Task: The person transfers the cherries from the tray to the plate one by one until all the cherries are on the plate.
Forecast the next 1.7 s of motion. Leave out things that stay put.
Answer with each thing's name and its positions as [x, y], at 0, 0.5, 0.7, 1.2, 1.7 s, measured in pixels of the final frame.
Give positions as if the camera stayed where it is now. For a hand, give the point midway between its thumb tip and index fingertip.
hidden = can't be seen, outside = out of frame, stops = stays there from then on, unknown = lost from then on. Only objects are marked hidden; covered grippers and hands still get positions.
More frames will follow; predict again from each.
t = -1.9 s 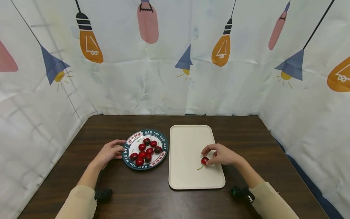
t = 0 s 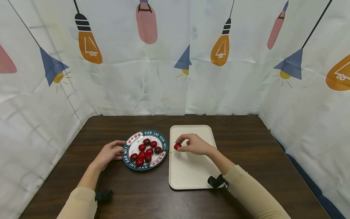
red cherry with stem: [177, 147] [165, 152] [162, 153] [160, 152] [157, 151]
right hand: [171, 149] [159, 154] [156, 155] [152, 154] [152, 151]

